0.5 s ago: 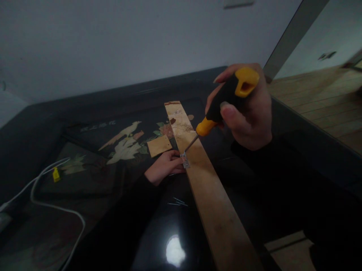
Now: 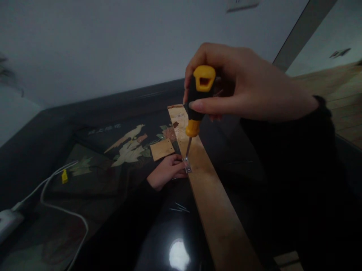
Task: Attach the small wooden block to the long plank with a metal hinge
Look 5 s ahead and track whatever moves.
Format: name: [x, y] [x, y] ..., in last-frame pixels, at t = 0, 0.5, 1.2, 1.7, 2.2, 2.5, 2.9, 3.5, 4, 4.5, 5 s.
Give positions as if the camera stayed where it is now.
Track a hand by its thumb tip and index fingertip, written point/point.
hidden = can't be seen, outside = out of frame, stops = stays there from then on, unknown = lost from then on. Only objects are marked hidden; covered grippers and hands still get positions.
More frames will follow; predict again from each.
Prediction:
yellow and black screwdriver: [196, 113] [203, 114] [195, 126] [201, 126] [201, 127] [201, 127] [199, 125] [199, 125] [200, 124] [199, 123] [197, 122]
right hand: [191, 109]/[186, 87] [199, 101]/[192, 84] [165, 115]/[186, 96] [189, 117]/[190, 103] unknown

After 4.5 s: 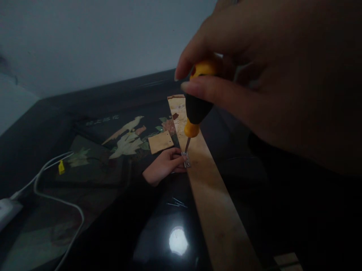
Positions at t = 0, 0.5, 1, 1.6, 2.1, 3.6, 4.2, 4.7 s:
yellow and black screwdriver: [198, 108] [195, 106] [199, 109] [202, 112] [201, 115] [199, 111] stops

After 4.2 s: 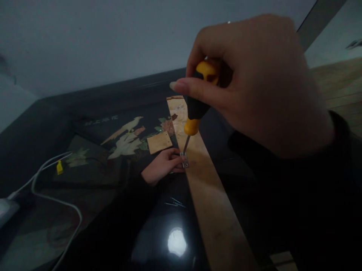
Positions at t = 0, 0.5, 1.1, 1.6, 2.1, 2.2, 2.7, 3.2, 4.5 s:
right hand: [175, 88]/[184, 71] [183, 87]/[187, 78] [181, 90]/[190, 70] [193, 94]/[192, 80] unknown

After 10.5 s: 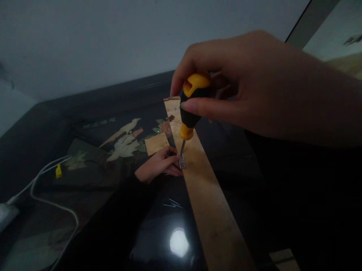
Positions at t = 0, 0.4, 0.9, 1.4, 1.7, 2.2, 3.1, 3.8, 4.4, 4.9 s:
yellow and black screwdriver: [190, 118] [189, 118] [200, 94] [249, 114] [258, 127] [256, 131] [239, 141] [226, 147] [228, 141] [238, 134]
thin silver screw: hidden hidden hidden hidden hidden hidden hidden [167, 210] [157, 189] [180, 158]
left hand: [180, 157]/[178, 154] [180, 157]/[178, 153] [181, 157]/[179, 154] [181, 157]/[179, 155] [181, 156]/[179, 154] [181, 161]/[179, 153] [156, 195]/[157, 192] [163, 210]/[162, 208] [159, 180]/[158, 180] [179, 159]/[178, 155]
right hand: [186, 107]/[174, 95] [181, 116]/[173, 95] [193, 81]/[188, 53] [281, 96]/[284, 85] [289, 119]/[289, 113] [285, 125]/[285, 119] [270, 125]/[260, 129] [250, 129]/[240, 136] [256, 129]/[248, 131] [268, 128]/[262, 122]

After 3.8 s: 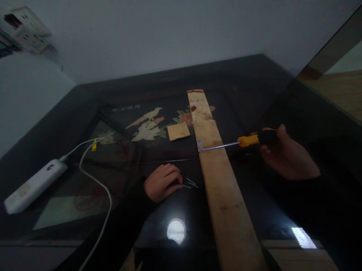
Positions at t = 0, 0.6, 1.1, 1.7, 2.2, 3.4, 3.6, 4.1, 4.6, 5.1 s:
yellow and black screwdriver: [248, 141] [251, 134] [264, 127] [266, 127] [332, 84] [257, 94] [254, 95] [242, 86] [249, 90] [255, 86]
thin silver screw: [186, 186] [182, 165] [203, 144] hidden hidden hidden hidden hidden hidden hidden
left hand: [182, 185]/[181, 184] [185, 158]/[183, 159] [201, 144]/[201, 141] [204, 146]/[205, 145] [205, 148]/[205, 143] [205, 147]/[205, 142] [204, 148]/[204, 142] [204, 147]/[203, 144] stops
right hand: [277, 125]/[264, 131] [284, 125]/[275, 126] [298, 123]/[291, 118] [301, 121]/[293, 117] outside [265, 74]/[260, 73] [257, 75]/[248, 68] unknown

